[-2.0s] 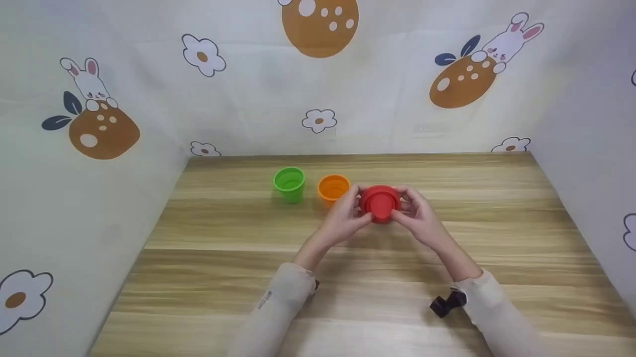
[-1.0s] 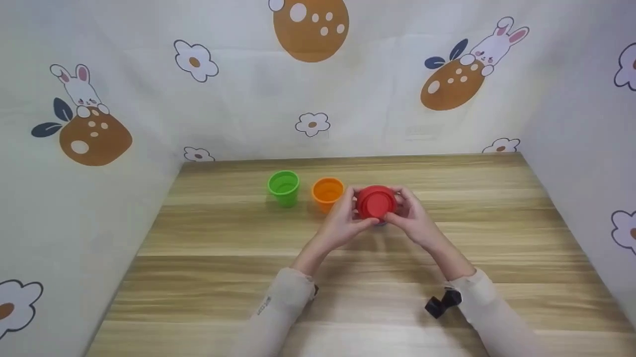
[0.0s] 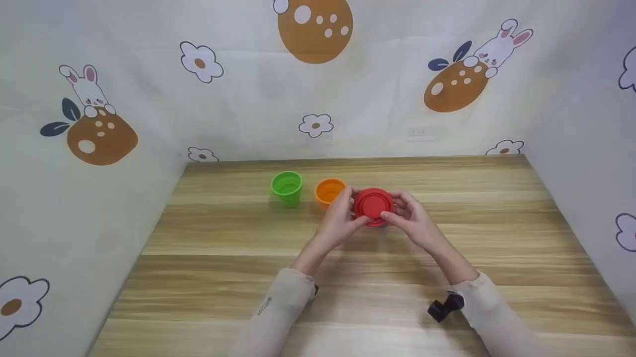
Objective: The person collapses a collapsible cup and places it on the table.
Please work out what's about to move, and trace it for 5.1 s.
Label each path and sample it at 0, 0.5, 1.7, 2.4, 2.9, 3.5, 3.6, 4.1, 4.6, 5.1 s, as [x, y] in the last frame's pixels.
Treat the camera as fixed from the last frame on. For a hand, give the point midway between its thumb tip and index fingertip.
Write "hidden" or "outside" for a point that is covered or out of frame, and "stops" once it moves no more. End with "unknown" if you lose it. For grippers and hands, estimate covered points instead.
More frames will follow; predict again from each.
red collapsible cup: [374, 206] [376, 206] [374, 200] [385, 199] [392, 194] [403, 183] [405, 182] [409, 181] [410, 184] [410, 192]
left hand: [363, 208] [366, 206] [365, 199] [370, 196] [374, 196] [385, 186] [386, 186] [390, 184] [391, 189] [393, 196]
right hand: [378, 208] [379, 207] [389, 201] [398, 201] [404, 197] [414, 189] [415, 189] [418, 188] [419, 191] [418, 199]

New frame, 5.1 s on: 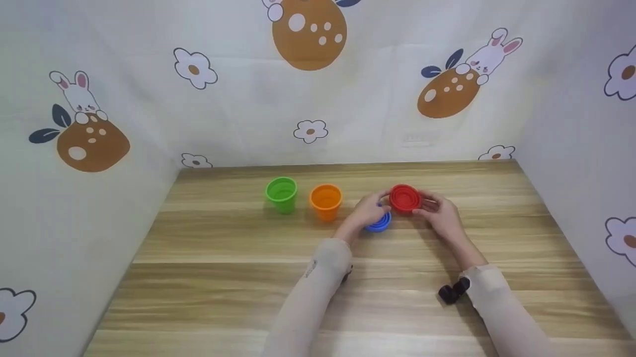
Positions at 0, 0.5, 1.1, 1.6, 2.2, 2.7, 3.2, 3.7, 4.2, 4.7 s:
orange collapsible cup: [326, 200] [326, 200] [326, 200] [326, 200] [326, 200] [326, 200] [326, 200] [325, 203] [331, 212] [343, 221]
left hand: [388, 201] [386, 205] [383, 193] [357, 184] [326, 180] [315, 189] [315, 197] [316, 200] [324, 201] [337, 214]
right hand: [413, 204] [412, 208] [412, 200] [397, 196] [371, 198] [354, 202] [342, 203] [336, 204] [338, 206] [349, 211]

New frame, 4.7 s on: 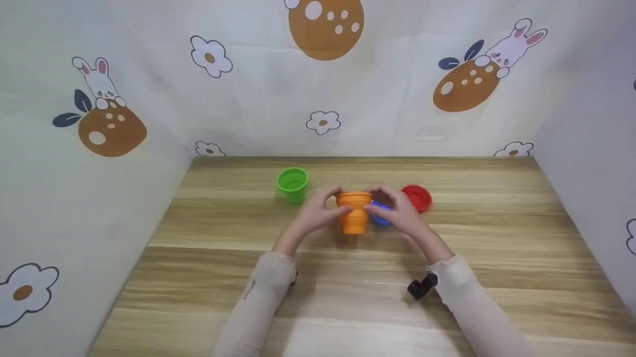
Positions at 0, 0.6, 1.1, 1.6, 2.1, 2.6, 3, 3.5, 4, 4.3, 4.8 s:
orange collapsible cup: [354, 211] [367, 212] [371, 205] [376, 204] [379, 201] [376, 200] [375, 206] [377, 203] [375, 203] [366, 210] [368, 203]
left hand: [347, 205] [357, 205] [358, 198] [359, 205] [363, 199] [364, 198] [368, 196] [365, 193] [364, 196] [369, 200] [365, 193]
right hand: [360, 203] [369, 203] [374, 198] [378, 196] [380, 194] [381, 200] [379, 199] [384, 198] [384, 197] [375, 202] [379, 200]

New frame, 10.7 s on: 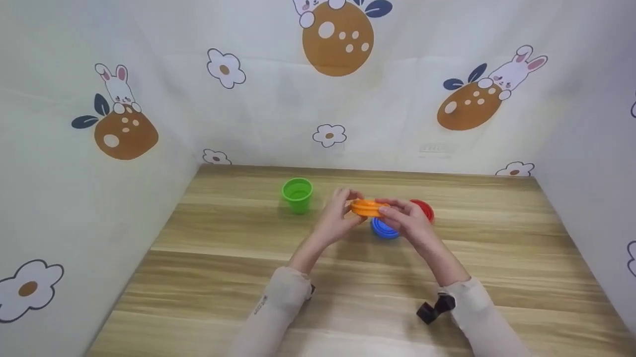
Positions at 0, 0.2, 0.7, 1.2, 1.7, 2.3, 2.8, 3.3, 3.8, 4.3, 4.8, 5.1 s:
orange collapsible cup: [369, 207] [370, 205] [363, 194] [361, 196] [362, 200] [357, 200] stops
left hand: [361, 211] [359, 208] [353, 200] [351, 206] [348, 206] [346, 205] [338, 192] [317, 181] [296, 176] [283, 187] [284, 197] [290, 198]
right hand: [374, 207] [374, 205] [366, 199] [362, 206] [364, 209] [363, 207] [354, 202] [340, 200] [331, 200] [322, 202] [310, 204] [309, 203]

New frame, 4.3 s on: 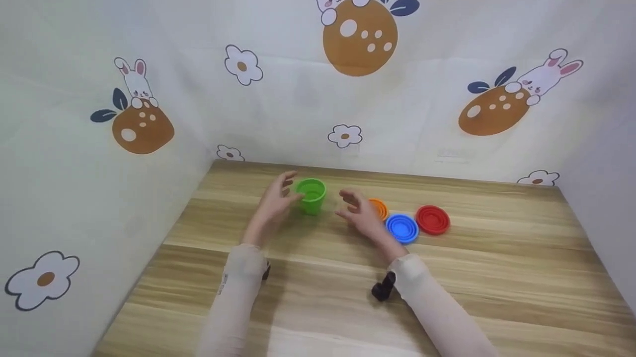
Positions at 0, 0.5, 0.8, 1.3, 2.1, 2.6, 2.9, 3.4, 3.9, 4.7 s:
green collapsible cup: [311, 195] [312, 195] [315, 197] [329, 200] [362, 226] [373, 238] [375, 237] [378, 234] [380, 227] [378, 223]
left hand: [296, 187] [297, 197] [303, 199] [317, 198] [351, 215] [357, 223] [358, 222] [360, 218] stops
right hand: [335, 203] [323, 205] [322, 205] [334, 198] [362, 216] [369, 223] [372, 222] [376, 219] stops

